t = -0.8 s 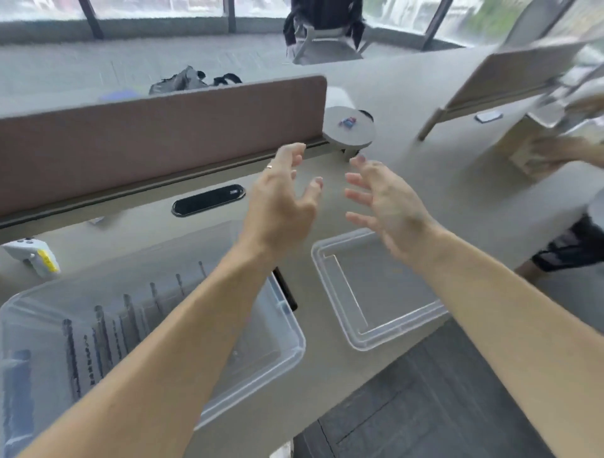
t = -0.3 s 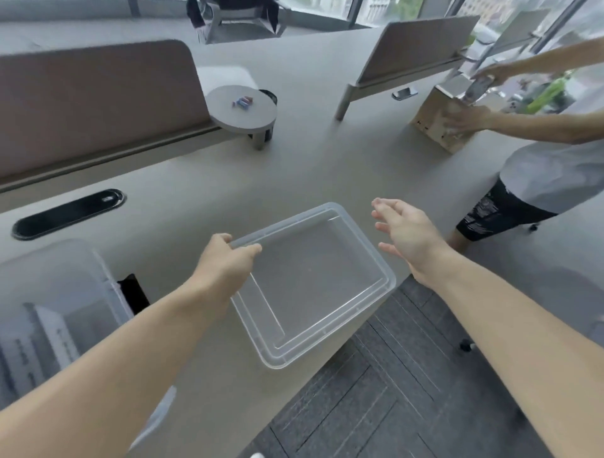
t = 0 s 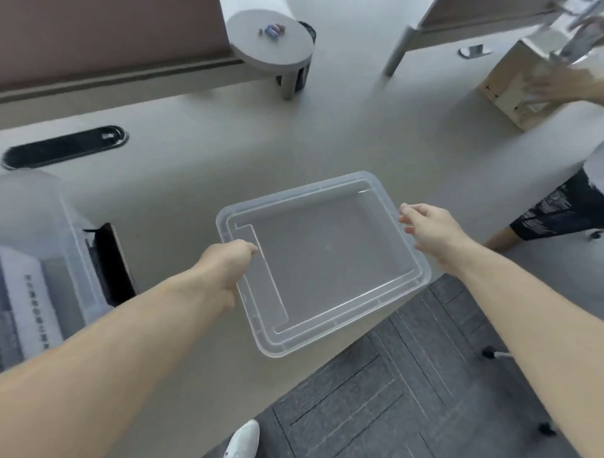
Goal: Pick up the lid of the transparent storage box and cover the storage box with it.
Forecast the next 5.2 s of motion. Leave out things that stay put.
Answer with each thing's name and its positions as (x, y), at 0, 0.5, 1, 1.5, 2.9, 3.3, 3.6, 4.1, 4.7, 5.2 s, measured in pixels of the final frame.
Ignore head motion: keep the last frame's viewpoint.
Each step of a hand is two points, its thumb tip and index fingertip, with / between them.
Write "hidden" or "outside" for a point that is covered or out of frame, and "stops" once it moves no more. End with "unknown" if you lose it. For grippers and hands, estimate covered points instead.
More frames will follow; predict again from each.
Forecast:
transparent plastic storage box lid: (324, 258) (325, 256) (313, 199) (4, 41) hidden outside outside outside outside outside
left hand: (253, 250)/(238, 249) (257, 257)/(244, 256) (186, 179)/(202, 166) outside unknown
right hand: (401, 205)/(395, 212) (388, 227)/(399, 215) (409, 192)/(406, 191) outside/(282, 20) outside outside outside (28, 283)/(13, 268) (43, 285)/(45, 244) (55, 287)/(91, 288)

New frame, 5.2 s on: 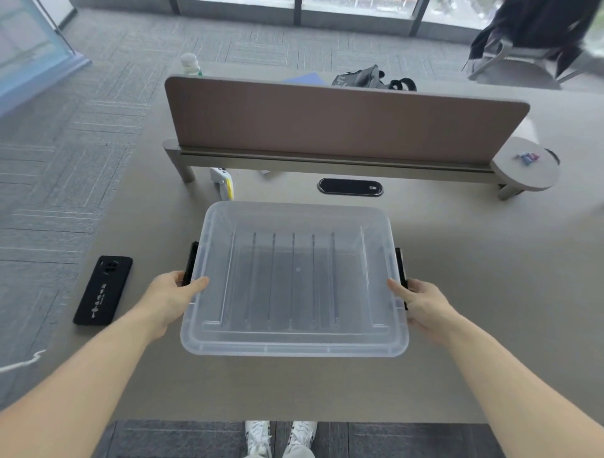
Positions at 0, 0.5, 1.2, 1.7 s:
left hand: (208, 279)/(201, 277) (203, 276)/(195, 268) (293, 268)/(279, 227) (290, 276)/(279, 238)
right hand: (387, 282)/(387, 287) (390, 280)/(397, 290) (296, 269)/(313, 231) (300, 272)/(314, 240)

